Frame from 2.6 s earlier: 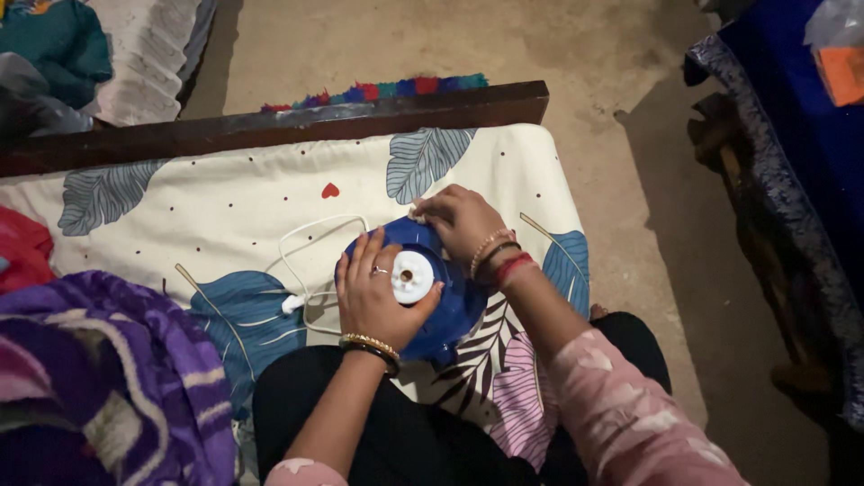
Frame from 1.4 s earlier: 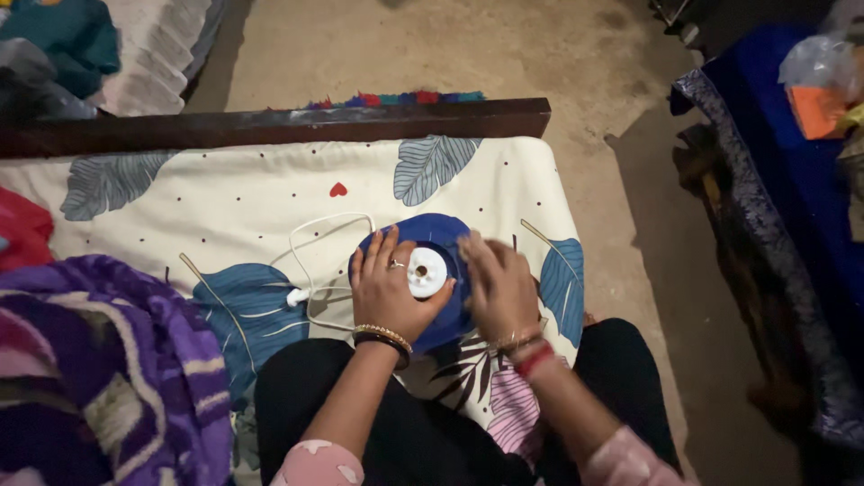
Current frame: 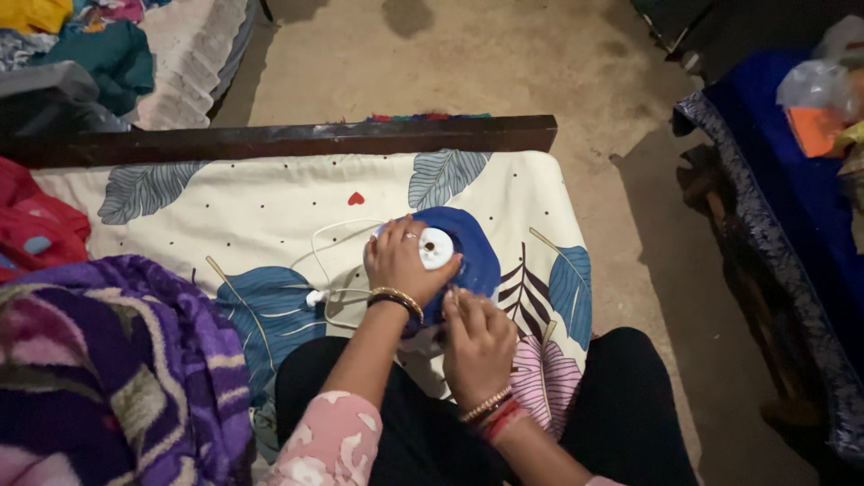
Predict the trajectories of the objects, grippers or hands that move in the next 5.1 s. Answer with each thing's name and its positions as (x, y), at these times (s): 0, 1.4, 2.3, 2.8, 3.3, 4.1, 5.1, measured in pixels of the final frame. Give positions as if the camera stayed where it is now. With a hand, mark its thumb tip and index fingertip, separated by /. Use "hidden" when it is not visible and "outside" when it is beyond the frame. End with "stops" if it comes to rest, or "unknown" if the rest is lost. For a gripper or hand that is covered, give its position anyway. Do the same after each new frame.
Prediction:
blue and white mixer grinder base: (440, 274) (437, 257) (431, 255) (430, 252) (428, 250) (435, 214) (418, 220)
small beige wiping cloth: (450, 293) (410, 278) (462, 310) (463, 247) (462, 302) (460, 271) (425, 156)
left hand: (458, 260)/(421, 223) (442, 239)/(420, 201) (436, 210)/(404, 182) (433, 207)/(401, 183) (434, 215)/(402, 189) (446, 189)/(424, 165) (438, 215)/(384, 169)
right hand: (454, 322)/(451, 294) (400, 328)/(385, 291) (473, 345)/(454, 314) (450, 275)/(475, 232) (499, 266)/(481, 284) (492, 249)/(478, 254) (424, 163)/(422, 162)

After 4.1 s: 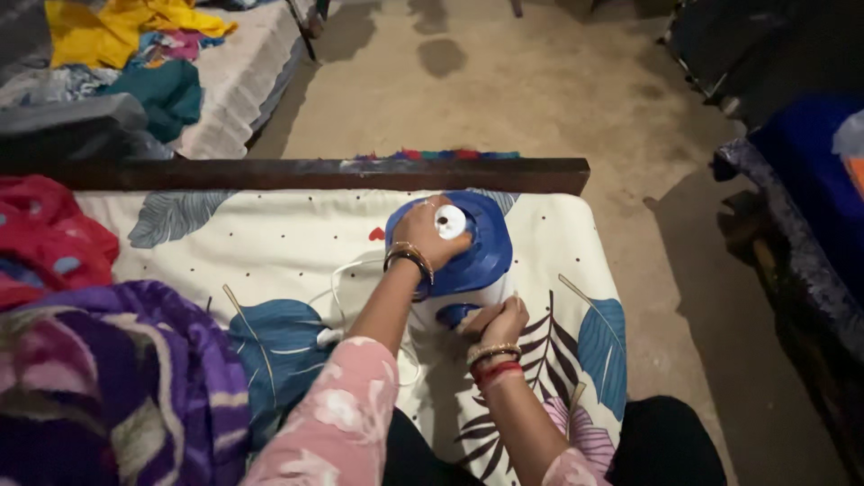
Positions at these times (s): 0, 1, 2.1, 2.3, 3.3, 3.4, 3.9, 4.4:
blue and white mixer grinder base: (455, 261) (438, 266) (438, 258) stops
small beige wiping cloth: (478, 320) (448, 202) (469, 212) (477, 237) (470, 233) (470, 226) (486, 223) (495, 220)
left hand: (467, 237)/(447, 211) (458, 263)/(407, 214) stops
right hand: (513, 299)/(498, 303) (447, 210)/(446, 208) (472, 219)/(482, 211) (477, 252)/(487, 230) (474, 251)/(483, 226) (475, 244)/(477, 219) (488, 234)/(494, 213) (496, 228)/(493, 209)

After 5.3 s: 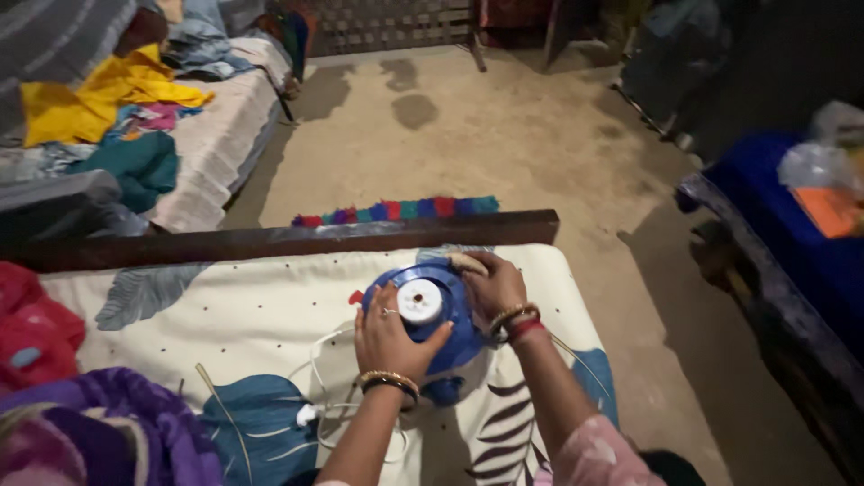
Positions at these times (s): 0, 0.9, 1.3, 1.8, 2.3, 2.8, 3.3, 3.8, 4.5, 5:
small beige wiping cloth: (467, 263) (485, 281) (459, 251) (476, 298) (475, 256) (485, 304) (486, 271) (488, 298) (491, 287) (488, 276)
right hand: (465, 273)/(465, 254) (476, 286)/(479, 273) (461, 259)/(464, 246) (478, 308)/(483, 290) (470, 262)/(478, 253) (482, 311)/(490, 295) (481, 275)/(490, 265) (485, 303)/(490, 291) (485, 292)/(489, 281) (483, 283)/(485, 275)

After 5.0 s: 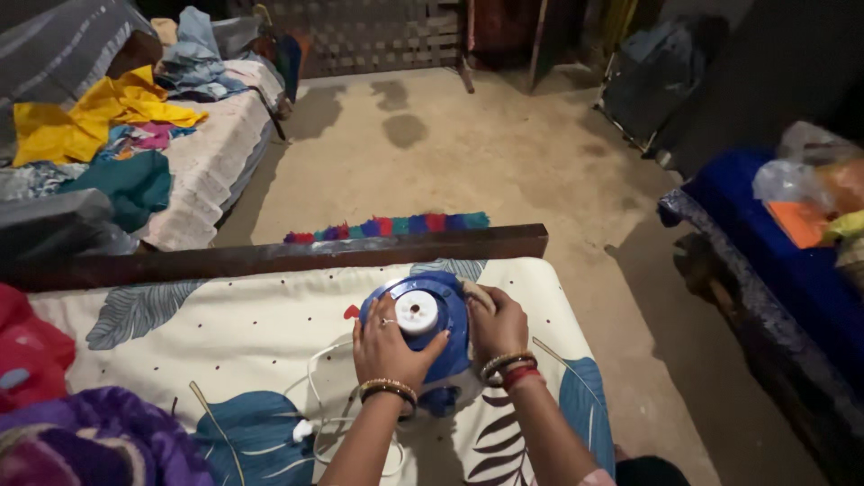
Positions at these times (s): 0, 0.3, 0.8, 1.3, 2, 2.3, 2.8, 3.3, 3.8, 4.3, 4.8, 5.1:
small beige wiping cloth: (478, 294) (465, 279) (481, 318) (458, 273) (475, 307) (466, 274) (476, 313) (462, 271) (476, 305) (470, 283) (470, 281) (479, 318)
right hand: (474, 301)/(475, 294) (461, 286)/(467, 278) (477, 327)/(484, 313) (452, 279)/(460, 269) (474, 316)/(478, 306) (461, 281)/(469, 272) (473, 321)/(477, 309) (458, 278)/(462, 269) (473, 311)/(477, 301) (465, 288)/(473, 280) (466, 285)/(472, 279) (473, 323)/(478, 312)

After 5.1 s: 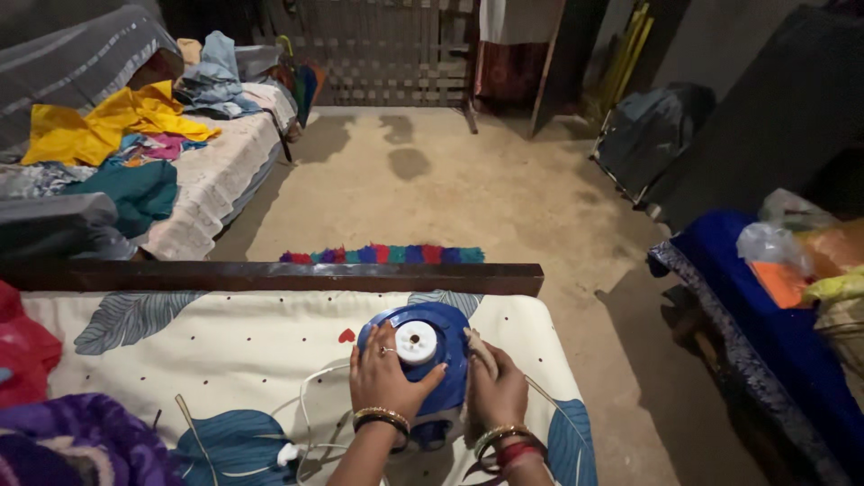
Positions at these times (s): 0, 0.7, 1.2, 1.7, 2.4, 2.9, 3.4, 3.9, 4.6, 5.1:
small beige wiping cloth: (481, 351) (455, 296) (477, 361) (448, 293) (473, 341) (457, 294) (471, 357) (438, 294) (474, 319) (475, 326)
right hand: (475, 356)/(480, 345) (452, 306)/(456, 294) (475, 364)/(482, 347) (445, 301)/(445, 293) (471, 347)/(475, 334) (454, 301)/(458, 293) (467, 362)/(476, 346) (435, 302)/(429, 292) (468, 324)/(472, 315) (471, 337)/(474, 323)

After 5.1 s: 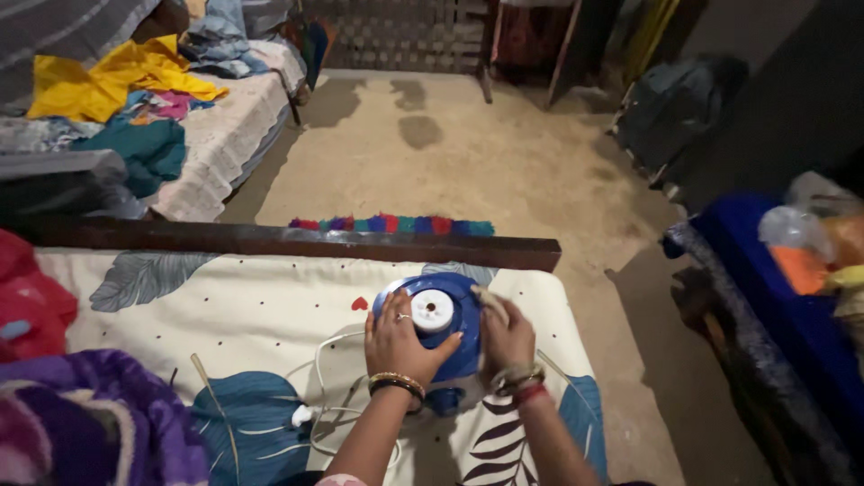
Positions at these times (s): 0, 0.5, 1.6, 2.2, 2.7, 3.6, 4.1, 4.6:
blue and white mixer grinder base: (432, 337) (434, 334) (450, 340) (436, 331) (435, 327) (433, 330) stops
small beige wiping cloth: (490, 302) (467, 272) (389, 344) (410, 324) (404, 299) (398, 311) (404, 278) (392, 328)
left hand: (459, 337)/(402, 290) (457, 335)/(400, 288) (384, 361)/(378, 355) (415, 336)/(398, 315) (391, 288)/(394, 279) (397, 321)/(391, 299) (398, 286)/(401, 276) (389, 341)/(379, 326)
right hand: (487, 313)/(489, 300) (469, 281)/(463, 268) (406, 349)/(387, 341) (459, 291)/(460, 279) (457, 288)/(461, 277) (455, 295)/(460, 283) (458, 293)/(462, 280) (457, 301)/(461, 287)

